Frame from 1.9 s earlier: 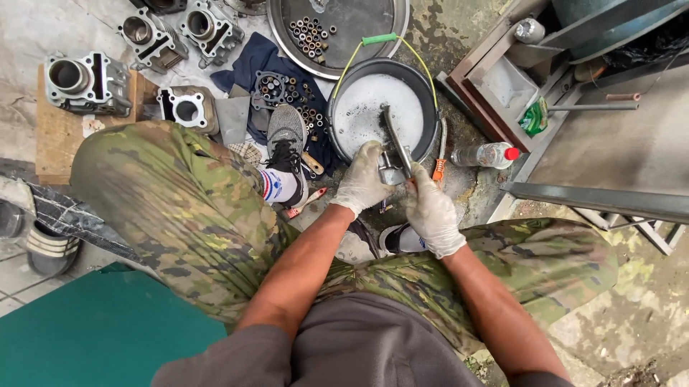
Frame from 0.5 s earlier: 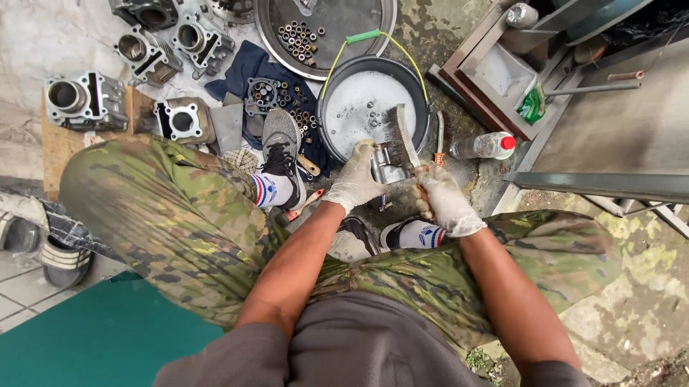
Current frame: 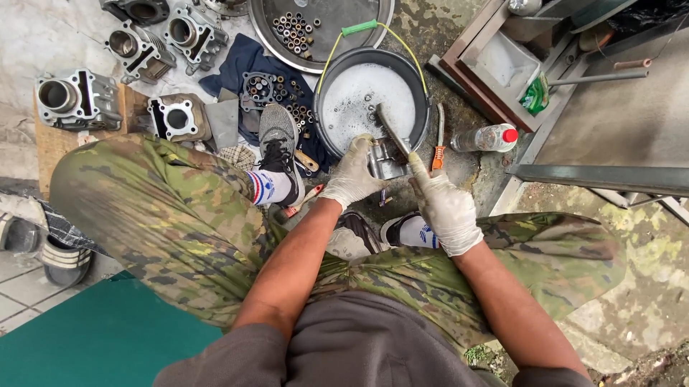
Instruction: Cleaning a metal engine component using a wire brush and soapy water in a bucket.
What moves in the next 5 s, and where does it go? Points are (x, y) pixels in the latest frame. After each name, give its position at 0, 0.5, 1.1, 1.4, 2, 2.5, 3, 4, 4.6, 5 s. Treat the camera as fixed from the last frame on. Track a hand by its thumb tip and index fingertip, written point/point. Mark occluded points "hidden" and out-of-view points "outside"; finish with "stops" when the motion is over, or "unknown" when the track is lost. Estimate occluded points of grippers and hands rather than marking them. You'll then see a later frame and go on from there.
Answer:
metal engine cylinder block: (388, 160) (388, 159) (388, 157) (393, 164) (393, 167) (388, 159) (389, 157) (395, 162) (392, 160) (406, 162)
steel wire brush head: (392, 130) (398, 112) (396, 119) (421, 133) (410, 124) (398, 123) (400, 111) (404, 131) (407, 124) (404, 116)
orange plastic brush handle: (416, 177) (413, 164) (432, 172) (441, 177) (429, 173) hidden hidden hidden hidden hidden
left hand: (387, 185)/(377, 147) (393, 184)/(379, 150) (395, 177)/(379, 151) (395, 180)/(380, 140) (387, 186)/(380, 149) (386, 179)/(376, 147) (395, 169)/(383, 145) (396, 170)/(381, 149) (395, 183)/(378, 152) (401, 169)/(392, 152)
right hand: (420, 186)/(413, 154) (400, 164)/(405, 133) (417, 179)/(411, 140) (434, 183)/(439, 159) (429, 179)/(431, 155) (419, 185)/(415, 151) (408, 162)/(409, 134) (424, 190)/(419, 156) (414, 183)/(416, 148) (429, 194)/(431, 170)

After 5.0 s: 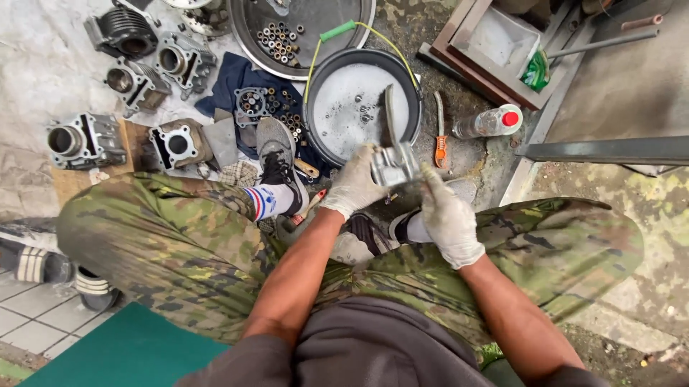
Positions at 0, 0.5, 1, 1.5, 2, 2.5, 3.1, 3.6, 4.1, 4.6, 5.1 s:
metal engine cylinder block: (393, 166) (389, 167) (391, 194) (355, 204) (352, 197) (361, 186) stops
steel wire brush head: (390, 116) hidden hidden hidden hidden hidden hidden hidden hidden hidden (348, 107)
orange plastic brush handle: hidden (456, 163) (445, 165) (492, 162) (522, 110) (548, 107) (571, 102) (554, 109) (551, 113) (556, 103) (527, 94)
left hand: (391, 172)/(381, 155) (389, 191)/(376, 152) (394, 186)/(394, 177) (347, 215)/(348, 202) (360, 209)/(355, 198) (390, 195)/(372, 199) (345, 126)/(329, 100) (335, 145)/(336, 147) (335, 152)/(342, 142) (364, 134)/(357, 118) (341, 112)/(335, 96)
right hand: (424, 193)/(425, 168) (438, 174)/(460, 136) (429, 174)/(476, 118) (459, 173)/(486, 139) (507, 125)/(522, 75) (537, 121)/(555, 72) (562, 119)/(581, 65) (549, 127)/(563, 77) (549, 134)/(564, 84) (550, 118)/(568, 70) (521, 110)/(531, 59)

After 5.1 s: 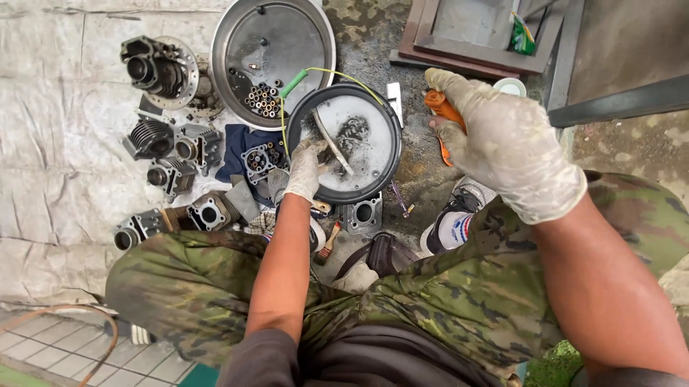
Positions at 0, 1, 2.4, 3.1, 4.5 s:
steel wire brush head: (332, 142) (318, 100) (283, 75) stops
orange plastic brush handle: (441, 106) (387, 135) (371, 132) (364, 154) (366, 164)
left hand: (325, 149)/(317, 135) (312, 123)/(301, 118) (341, 112)/(342, 110) (356, 137)/(351, 131) (347, 138)/(344, 140)
right hand: (442, 125)/(431, 72) (372, 150)/(375, 135) (347, 142)/(354, 128) (341, 165)/(347, 143) (344, 164)/(349, 155)

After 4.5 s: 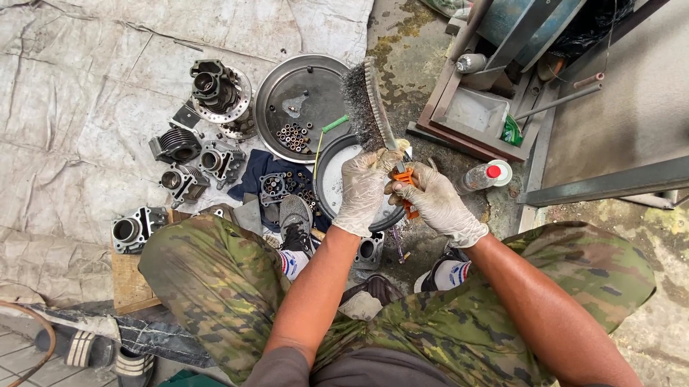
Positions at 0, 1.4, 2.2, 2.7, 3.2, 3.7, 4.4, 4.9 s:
steel wire brush head: (369, 104) (364, 107) (372, 103) (365, 107) (363, 132) (397, 177) (392, 179) (416, 161)
orange plastic brush handle: (406, 187) (406, 182) (409, 191) (413, 180) (389, 183) (355, 200) (348, 204) (346, 176)
left hand: (413, 153)/(407, 156) (413, 163)/(404, 154) (415, 157)/(406, 157) (383, 146)/(382, 144) (376, 158)/(381, 162) (378, 179)/(388, 192) (372, 182)/(378, 187) (354, 157)/(368, 163)
right hand: (389, 183)/(391, 178) (394, 178)/(397, 166) (392, 185)/(392, 178) (397, 171)/(407, 156) (386, 181)/(393, 170) (426, 184)/(404, 167) (416, 190)/(395, 177) (419, 167)/(415, 161)

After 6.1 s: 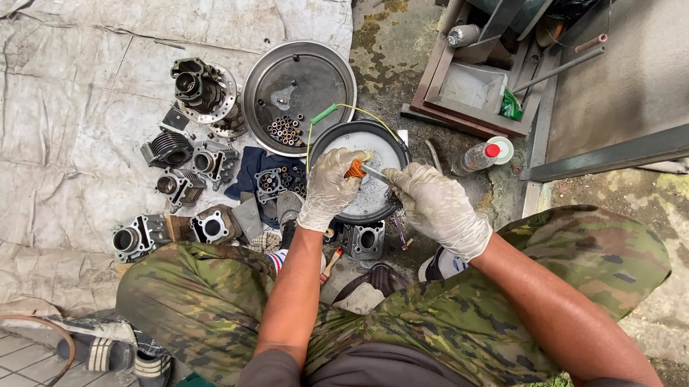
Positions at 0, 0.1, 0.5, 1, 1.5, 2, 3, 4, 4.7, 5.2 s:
steel wire brush head: (383, 178) (383, 180) (384, 180) (389, 187) (389, 195) (394, 205) (394, 199) (386, 200) (386, 200) (384, 211)
orange plastic brush handle: (354, 170) (354, 170) (358, 171) (366, 178) (370, 188) (367, 198) (364, 193) (368, 197) (367, 197) (373, 203)
left hand: (354, 175)/(360, 159) (362, 172)/(368, 157) (361, 178)/(366, 160) (360, 179)/(370, 175) (360, 190)/(372, 184) (359, 200)/(374, 196) (355, 197)/(360, 186) (364, 196)/(364, 184) (389, 200)/(389, 192) (392, 201)/(396, 193)
right hand: (394, 187)/(394, 182) (389, 178)/(393, 188) (394, 179)/(397, 192) (401, 189)/(404, 200) (404, 206)/(398, 210) (414, 213)/(400, 208) (412, 207)/(405, 206) (396, 211)/(398, 212) (401, 206)/(401, 206) (400, 215)/(401, 213)

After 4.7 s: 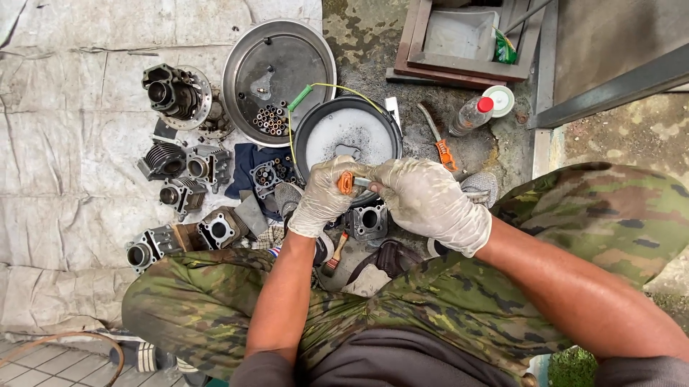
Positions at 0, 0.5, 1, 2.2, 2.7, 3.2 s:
steel wire brush head: (365, 183) (365, 194) (369, 198) (370, 206) (367, 203) hidden
orange plastic brush handle: (346, 183) (351, 188) (357, 193) (356, 206) (357, 204) (363, 210)
left hand: (369, 181)/(368, 174) (372, 183)/(374, 174) (362, 198)/(357, 179) (378, 218)/(365, 220) (367, 226)/(365, 224) (359, 223)/(360, 223)
right hand: (381, 187)/(381, 187) (381, 196)/(383, 194) (380, 196)/(373, 193) (392, 209)/(387, 200) (392, 205)/(386, 198) (390, 211)/(388, 212)

